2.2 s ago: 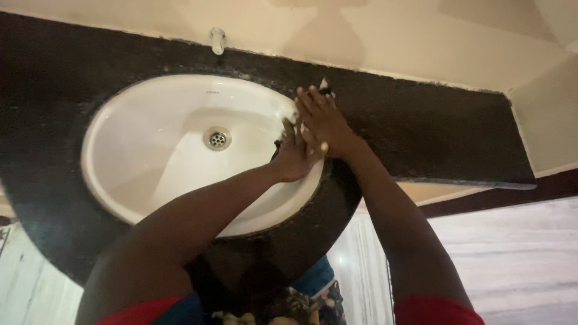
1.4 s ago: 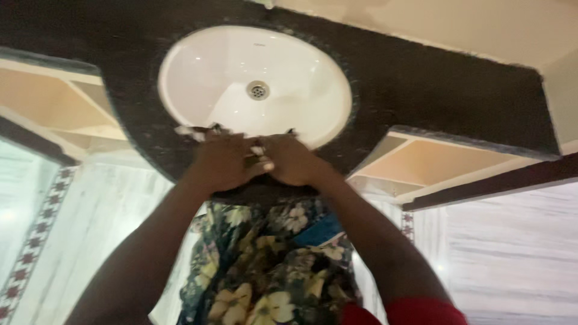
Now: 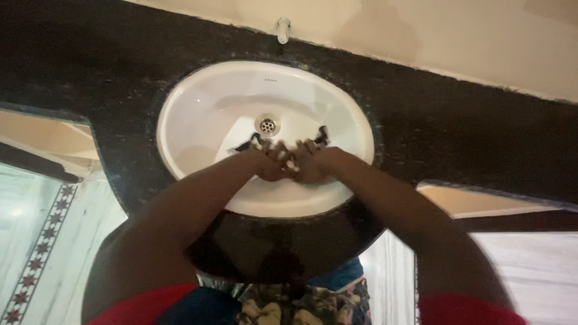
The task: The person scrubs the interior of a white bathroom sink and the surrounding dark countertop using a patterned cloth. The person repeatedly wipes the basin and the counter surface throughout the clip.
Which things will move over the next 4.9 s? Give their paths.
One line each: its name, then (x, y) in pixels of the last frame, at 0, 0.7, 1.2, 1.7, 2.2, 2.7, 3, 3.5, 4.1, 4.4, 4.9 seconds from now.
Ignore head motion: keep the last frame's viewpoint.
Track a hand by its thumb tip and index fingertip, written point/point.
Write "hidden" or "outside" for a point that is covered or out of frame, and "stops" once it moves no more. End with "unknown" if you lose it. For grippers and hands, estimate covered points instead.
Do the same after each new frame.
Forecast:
black and white patterned cloth: (284, 152) (248, 136) (246, 182) (244, 199) (283, 199) (230, 204) (262, 204) (290, 198) (154, 151) (181, 179) (302, 179)
left hand: (295, 175)/(292, 153) (252, 163)/(250, 129) (251, 192)/(253, 179) (247, 216)/(245, 198) (278, 213)/(281, 197) (228, 208)/(221, 210) (265, 225)/(257, 218) (285, 217)/(284, 206) (154, 164)/(142, 168) (172, 192)/(161, 187) (309, 195)/(295, 180)
right hand: (290, 178)/(290, 153) (249, 174)/(244, 139) (245, 192)/(243, 185) (240, 220)/(240, 205) (291, 208)/(292, 200) (237, 217)/(233, 213) (273, 219)/(270, 204) (301, 208)/(298, 186) (152, 181)/(163, 171) (179, 196)/(193, 179) (312, 190)/(311, 181)

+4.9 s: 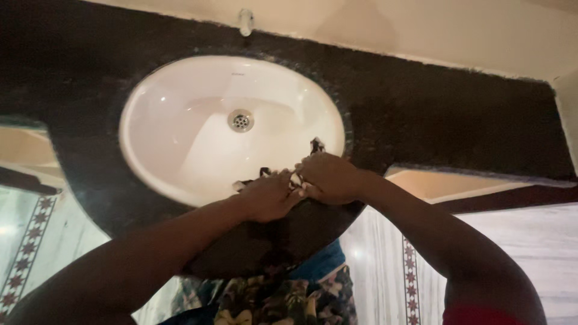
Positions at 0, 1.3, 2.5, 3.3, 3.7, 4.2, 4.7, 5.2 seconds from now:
black and white patterned cloth: (294, 178) (262, 203) (352, 101) (289, 194) (185, 174) (225, 192) (329, 176) (322, 116)
left hand: (302, 194)/(287, 179) (269, 234)/(253, 211) (375, 125)/(357, 101) (296, 224)/(291, 187) (203, 186)/(190, 181) (232, 209)/(211, 201) (332, 189)/(323, 169) (334, 145)/(332, 125)
right hand: (305, 189)/(302, 180) (266, 228)/(263, 192) (355, 109)/(349, 81) (305, 212)/(295, 180) (187, 204)/(183, 188) (235, 207)/(232, 186) (348, 184)/(334, 168) (340, 147)/(332, 114)

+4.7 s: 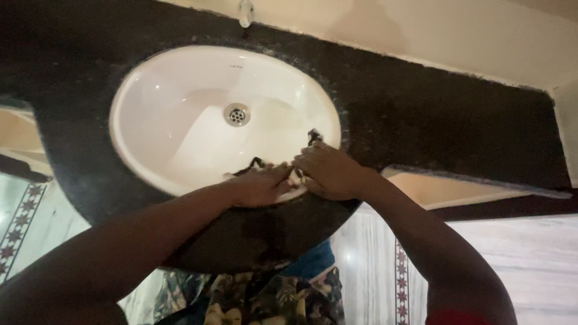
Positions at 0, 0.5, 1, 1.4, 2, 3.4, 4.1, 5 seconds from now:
black and white patterned cloth: (292, 172) (297, 109) (259, 160) (247, 170) (259, 131) (274, 184) (224, 212) (348, 73)
left hand: (293, 186)/(291, 165) (308, 141)/(310, 121) (254, 171)/(260, 158) (241, 178)/(248, 163) (263, 155)/(268, 132) (282, 207)/(271, 174) (225, 232)/(224, 198) (350, 98)/(357, 63)
right hand: (309, 182)/(297, 164) (310, 144)/(306, 108) (263, 173)/(260, 154) (256, 193)/(256, 162) (261, 160)/(262, 130) (270, 218)/(277, 174) (219, 265)/(232, 199) (340, 110)/(360, 66)

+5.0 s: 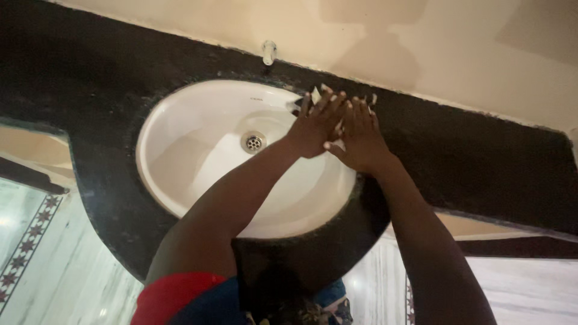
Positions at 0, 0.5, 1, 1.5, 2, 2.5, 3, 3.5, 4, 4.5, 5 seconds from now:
black and white patterned cloth: (336, 113) (238, 66) (168, 112) (211, 212) (244, 250) (236, 249) (268, 239) (228, 249) (281, 232) (237, 233) (219, 213)
left hand: (338, 136)/(345, 104) (240, 89)/(239, 55) (157, 145)/(162, 119) (211, 227)/(199, 220) (238, 285)/(238, 243) (241, 268)/(244, 236) (260, 268)/(266, 233) (230, 263)/(224, 232) (284, 261)/(279, 216) (247, 248)/(244, 223) (204, 214)/(205, 208)
right hand: (329, 147)/(347, 107) (225, 104)/(245, 59) (158, 154)/(165, 119) (212, 242)/(220, 222) (255, 272)/(253, 235) (238, 273)/(246, 231) (267, 251)/(272, 215) (237, 254)/(240, 224) (285, 233)/(294, 208) (249, 242)/(255, 218) (230, 219)/(235, 210)

